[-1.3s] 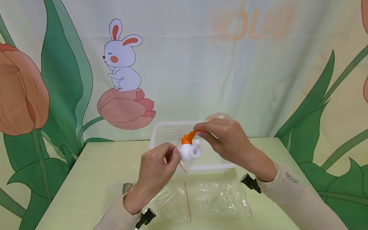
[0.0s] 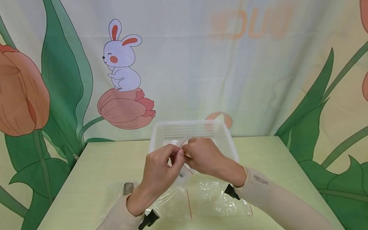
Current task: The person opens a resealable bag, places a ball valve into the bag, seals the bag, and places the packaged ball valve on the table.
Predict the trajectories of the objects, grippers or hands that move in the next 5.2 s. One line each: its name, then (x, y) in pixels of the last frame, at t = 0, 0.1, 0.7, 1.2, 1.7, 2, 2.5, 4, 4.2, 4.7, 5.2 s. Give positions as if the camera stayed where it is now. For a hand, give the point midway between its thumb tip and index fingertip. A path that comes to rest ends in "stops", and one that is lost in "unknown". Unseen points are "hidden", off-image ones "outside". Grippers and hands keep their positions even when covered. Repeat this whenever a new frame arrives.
white ball valve with orange handle: (182, 172) (182, 173) (182, 180) (181, 179) (180, 177) (180, 176) (180, 174) (190, 173) (188, 173) (192, 174) (192, 173)
clear resealable bag with red strip: (176, 171) (176, 171) (177, 173) (178, 171) (178, 169) (178, 168) (179, 168) (186, 164) (186, 164) (188, 164) (189, 161)
left hand: (177, 150) (177, 150) (177, 150) (176, 147) (175, 144) (174, 143) (173, 141) (167, 143) (172, 138) (187, 134) (190, 137)
right hand: (182, 153) (181, 153) (180, 154) (180, 144) (191, 144) (190, 154) (186, 157) (195, 138) stops

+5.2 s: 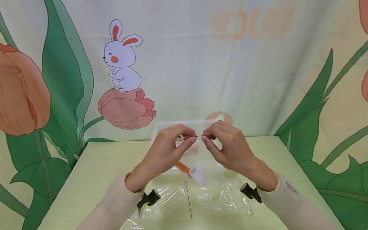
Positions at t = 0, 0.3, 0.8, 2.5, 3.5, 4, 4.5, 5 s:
white ball valve with orange handle: (193, 173) (194, 173) (195, 175) (196, 174) (198, 173) stops

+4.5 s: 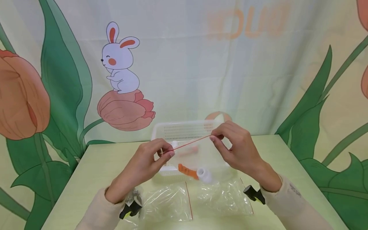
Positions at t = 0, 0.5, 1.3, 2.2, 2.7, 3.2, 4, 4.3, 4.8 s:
white ball valve with orange handle: (198, 174) (199, 173) (188, 168) (165, 174) (158, 173) (149, 173) (132, 170) (127, 170) (131, 173)
clear resealable bag with red strip: (192, 163) (193, 163) (191, 153) (183, 165) (173, 163) (163, 161) (142, 157) (137, 159) (138, 166)
left hand: (170, 150) (168, 150) (162, 140) (158, 141) (151, 140) (141, 140) (123, 138) (121, 138) (124, 151)
right hand: (205, 136) (208, 135) (209, 133) (203, 147) (199, 151) (204, 158) (208, 163) stops

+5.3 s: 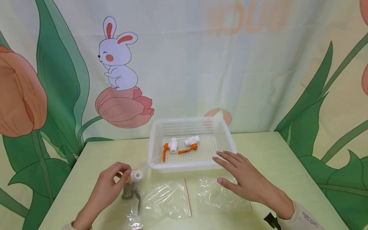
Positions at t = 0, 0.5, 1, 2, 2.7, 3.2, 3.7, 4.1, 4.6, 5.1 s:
white ball valve with orange handle: (135, 176) (138, 180) (141, 183) (137, 184) stops
clear resealable bag with red strip: (137, 176) (145, 182) (156, 197) (151, 202) stops
left hand: (133, 164) (144, 186) (151, 203) (159, 187) (178, 183) (187, 185) (187, 189) (187, 193) (184, 193) (180, 193)

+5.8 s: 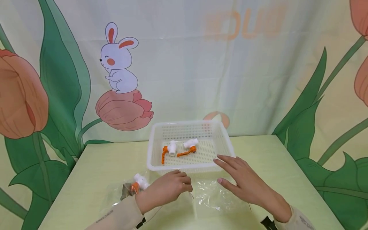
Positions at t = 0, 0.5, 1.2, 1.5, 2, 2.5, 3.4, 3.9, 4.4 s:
clear resealable bag with red strip: (168, 198) (169, 196) (169, 191) (171, 190) (173, 190) (179, 188) (186, 185) (189, 181) (187, 181)
left hand: (182, 181) (180, 174) (179, 167) (180, 168) (182, 170) (185, 172) (187, 174) (183, 166) (187, 166)
right hand: (209, 164) (205, 161) (202, 155) (200, 151) (193, 152) (188, 156) stops

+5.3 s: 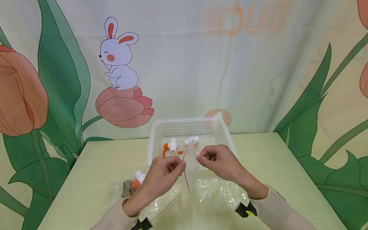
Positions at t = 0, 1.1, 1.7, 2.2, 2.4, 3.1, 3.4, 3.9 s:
clear resealable bag with red strip: (189, 174) (185, 170) (171, 171) (162, 168) (158, 166) (149, 165) stops
left hand: (181, 162) (167, 161) (164, 159) (157, 156) (153, 156) (143, 156) (141, 157) (144, 159)
right hand: (193, 156) (199, 156) (194, 149) (197, 138) (196, 134) (191, 125) (185, 128) (178, 135)

